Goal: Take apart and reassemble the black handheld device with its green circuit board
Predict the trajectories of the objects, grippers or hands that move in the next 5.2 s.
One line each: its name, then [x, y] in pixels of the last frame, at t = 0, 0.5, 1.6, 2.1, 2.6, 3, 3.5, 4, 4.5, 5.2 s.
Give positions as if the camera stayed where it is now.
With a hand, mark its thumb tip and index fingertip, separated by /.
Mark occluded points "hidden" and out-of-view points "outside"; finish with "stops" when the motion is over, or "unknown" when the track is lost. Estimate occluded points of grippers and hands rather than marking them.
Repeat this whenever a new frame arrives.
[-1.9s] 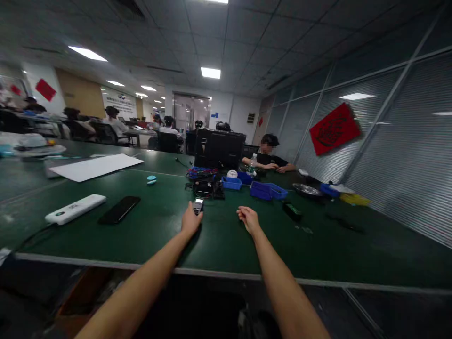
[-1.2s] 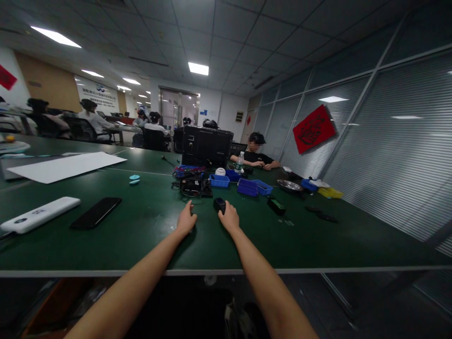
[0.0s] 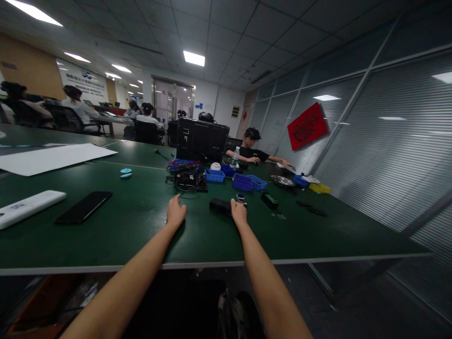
green circuit board: [241, 200] [241, 200] [231, 200] [230, 201] [228, 201] [226, 202] [219, 202] [216, 206] stops
left hand: [183, 206]/[180, 195] [183, 206]/[181, 196] [211, 214]/[211, 204] [211, 216]/[210, 201] [211, 219]/[211, 204] [211, 219]/[211, 204] [210, 217]/[209, 204] stops
right hand: [232, 199]/[230, 207] [226, 202]/[226, 210] [232, 203]/[237, 199] [230, 205]/[235, 198] [231, 203]/[232, 193] [228, 206]/[231, 202] [226, 206]/[225, 199] [224, 209]/[223, 201] [223, 211]/[221, 204] [221, 216]/[220, 206]

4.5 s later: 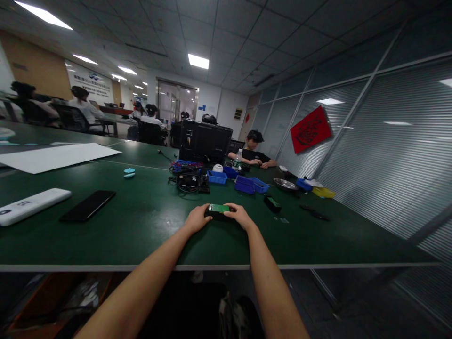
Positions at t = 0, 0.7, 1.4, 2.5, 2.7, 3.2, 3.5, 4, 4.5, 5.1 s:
black handheld device casing: [219, 214] [219, 213] [210, 207] [145, 195] [133, 194] [134, 195] [156, 199] [170, 206] [157, 199] [133, 195]
green circuit board: [219, 208] [219, 210] [210, 204] [144, 193] [132, 192] [133, 192] [156, 196] hidden hidden hidden
left hand: [211, 218]/[210, 205] [209, 217]/[210, 205] [214, 215]/[209, 199] [148, 199]/[135, 187] [136, 198]/[121, 187] [136, 196]/[128, 191] [155, 203]/[154, 197] [167, 199]/[160, 191] [151, 196]/[144, 192] [137, 197]/[123, 189]
right hand: [225, 213]/[223, 206] [223, 218]/[222, 208] [215, 207]/[212, 210] [224, 208]/[221, 209] stops

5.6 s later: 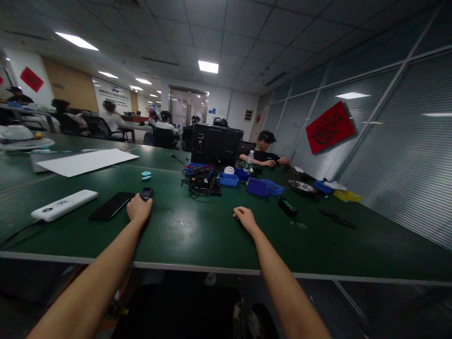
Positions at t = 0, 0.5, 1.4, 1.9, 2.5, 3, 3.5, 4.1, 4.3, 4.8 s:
black handheld device casing: [145, 196] [194, 202] [243, 205] [258, 206] [258, 206] [249, 206] [253, 203] [234, 210] [232, 209] [231, 213]
left hand: [152, 198]/[143, 197] [197, 207]/[189, 199] [217, 218]/[216, 205] [217, 218]/[217, 207] [217, 218]/[218, 209] stops
right hand: [235, 210]/[233, 211] [235, 210]/[232, 211] [243, 211]/[249, 202] [256, 212]/[263, 204] [255, 210]/[263, 205] [247, 209]/[254, 203] [252, 207]/[259, 201] [242, 206]/[238, 208] [231, 215]/[234, 203] [241, 204]/[238, 209]

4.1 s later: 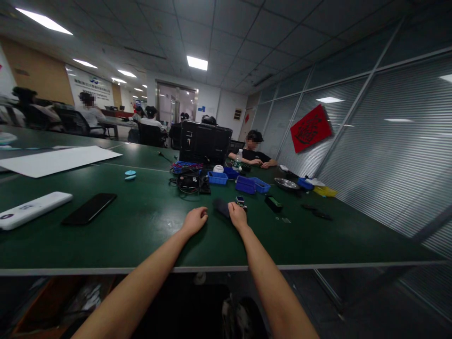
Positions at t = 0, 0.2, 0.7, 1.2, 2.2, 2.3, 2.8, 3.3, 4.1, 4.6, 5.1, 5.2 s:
green circuit board: [241, 202] [241, 202] [241, 202] [241, 202] [249, 202] [247, 203] [239, 205] [230, 203] [224, 202] [221, 206] [219, 211] [219, 210]
right hand: [230, 204]/[227, 206] [220, 213]/[223, 201] [230, 202]/[227, 207] [227, 206]/[227, 214] [248, 203]/[252, 203] [245, 207]/[251, 203] [244, 203]/[247, 204] [233, 204]/[234, 203] [230, 208]/[229, 200] [225, 213]/[224, 204] [224, 212]/[223, 207] [222, 215]/[223, 210]

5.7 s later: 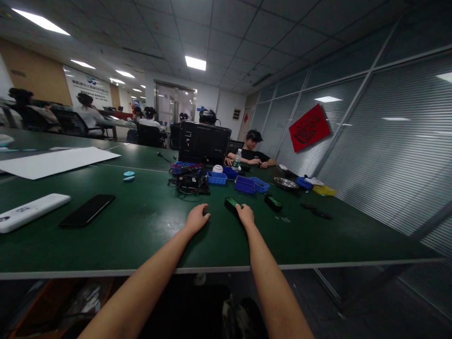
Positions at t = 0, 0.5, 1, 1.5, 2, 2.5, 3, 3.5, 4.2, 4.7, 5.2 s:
black handheld device casing: [233, 206] [226, 207] [216, 205] [206, 206] [174, 200] [123, 196] [144, 197] [198, 205] [208, 208] [219, 205] [226, 204]
left hand: [208, 215]/[208, 206] [208, 215]/[208, 206] [200, 210]/[204, 203] [209, 214]/[202, 198] [177, 206]/[171, 196] [132, 198]/[117, 193] [149, 201]/[140, 196] [201, 211]/[193, 199] [209, 220]/[207, 203] [207, 216]/[204, 203] [205, 215]/[204, 204]
right hand: [237, 204]/[238, 206] [227, 212]/[230, 202] [217, 208]/[216, 203] [215, 207]/[211, 208] [216, 209]/[216, 210] [215, 207]/[215, 209] [219, 205]/[217, 205] [217, 206]/[214, 207] [211, 207]/[211, 203] [218, 211]/[218, 201] [225, 210]/[231, 201]

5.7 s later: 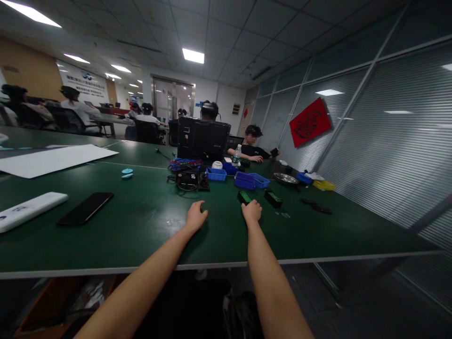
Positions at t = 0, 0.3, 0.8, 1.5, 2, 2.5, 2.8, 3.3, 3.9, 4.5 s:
black handheld device casing: [244, 199] [245, 199] [243, 198] [240, 200] [247, 198] [254, 191] [241, 195] [229, 198] [224, 197] [218, 199]
right hand: [244, 204]/[252, 201] [244, 204]/[252, 201] [241, 203]/[249, 201] [243, 198]/[250, 197] [252, 198]/[255, 201] [251, 196]/[261, 193] [241, 199]/[244, 190] [225, 199]/[234, 192] [224, 200]/[227, 190] [214, 205]/[215, 200]

